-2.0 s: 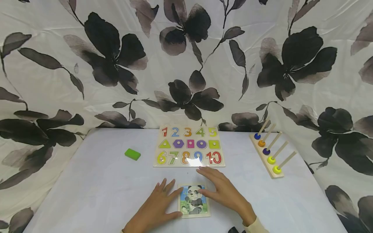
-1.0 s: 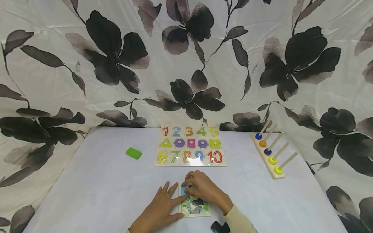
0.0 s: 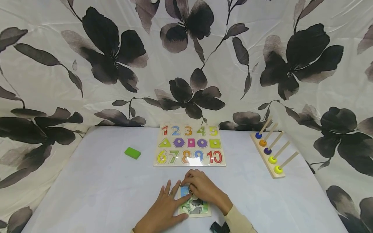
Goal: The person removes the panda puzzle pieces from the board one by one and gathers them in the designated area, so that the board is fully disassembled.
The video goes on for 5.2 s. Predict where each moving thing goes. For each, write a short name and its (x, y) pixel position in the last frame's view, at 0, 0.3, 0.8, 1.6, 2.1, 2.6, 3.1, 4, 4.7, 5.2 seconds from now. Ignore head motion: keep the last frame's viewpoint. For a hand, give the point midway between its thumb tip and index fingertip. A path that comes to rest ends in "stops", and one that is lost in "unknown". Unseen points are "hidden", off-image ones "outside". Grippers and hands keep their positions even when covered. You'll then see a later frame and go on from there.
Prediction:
blue sky corner puzzle piece: (185, 190) (185, 190) (184, 190) (184, 189) (184, 191) (184, 190) (184, 191) (197, 185) (218, 188) (218, 188)
right hand: (180, 184) (180, 183) (179, 184) (178, 186) (177, 187) (180, 187) (180, 186) (193, 179) (213, 184) (214, 183)

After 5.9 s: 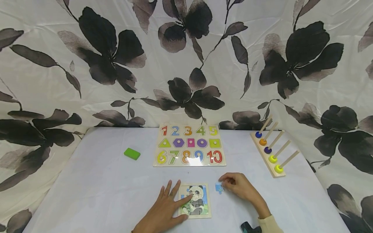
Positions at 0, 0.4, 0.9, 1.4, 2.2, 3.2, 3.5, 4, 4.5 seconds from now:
panda face puzzle piece: (194, 189) (194, 189) (194, 189) (193, 189) (193, 188) (193, 189) (193, 189) (196, 186) (208, 180)
right hand: (215, 181) (201, 179) (186, 184) (183, 188) (183, 190) (186, 188) (187, 186) (191, 182) (203, 177)

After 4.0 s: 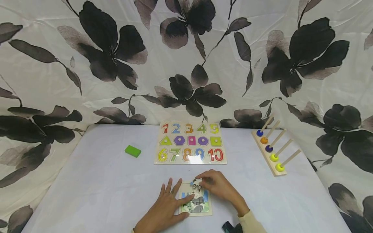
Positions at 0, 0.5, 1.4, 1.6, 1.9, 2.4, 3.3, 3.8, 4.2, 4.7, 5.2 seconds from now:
panda face puzzle piece: (197, 184) (209, 178) (233, 181) (233, 183) stops
right hand: (192, 180) (204, 175) (228, 177) (228, 178) (227, 180) (228, 180) (228, 178) (211, 174) (197, 180) (194, 187) (194, 189)

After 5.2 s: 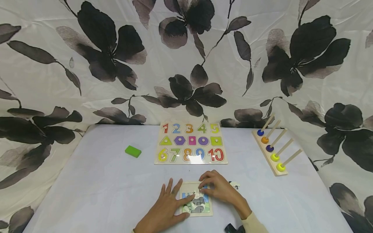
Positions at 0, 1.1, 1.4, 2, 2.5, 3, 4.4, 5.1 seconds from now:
panda ear corner puzzle piece: (204, 187) (203, 187) (203, 187) (203, 187) (203, 187) (209, 184) (247, 181) (246, 183)
right hand: (195, 189) (194, 191) (195, 186) (197, 186) (198, 183) (204, 179) (241, 174) (240, 177)

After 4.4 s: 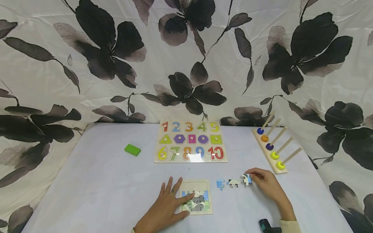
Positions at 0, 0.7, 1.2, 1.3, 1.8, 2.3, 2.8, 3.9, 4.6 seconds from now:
right hand: (241, 173) (240, 175) (239, 176) (239, 176) (239, 175) (238, 171) (218, 170) (184, 185) (184, 186)

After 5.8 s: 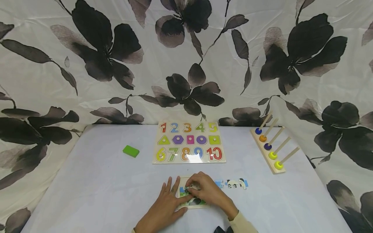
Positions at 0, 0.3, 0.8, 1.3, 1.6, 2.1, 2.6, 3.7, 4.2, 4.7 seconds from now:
blue and green puzzle piece: (184, 191) (184, 190) (183, 190) (186, 188) (190, 187) (207, 185) (219, 188) (222, 194) stops
right hand: (181, 187) (181, 187) (180, 186) (182, 182) (186, 181) (204, 179) (214, 184) (217, 190) stops

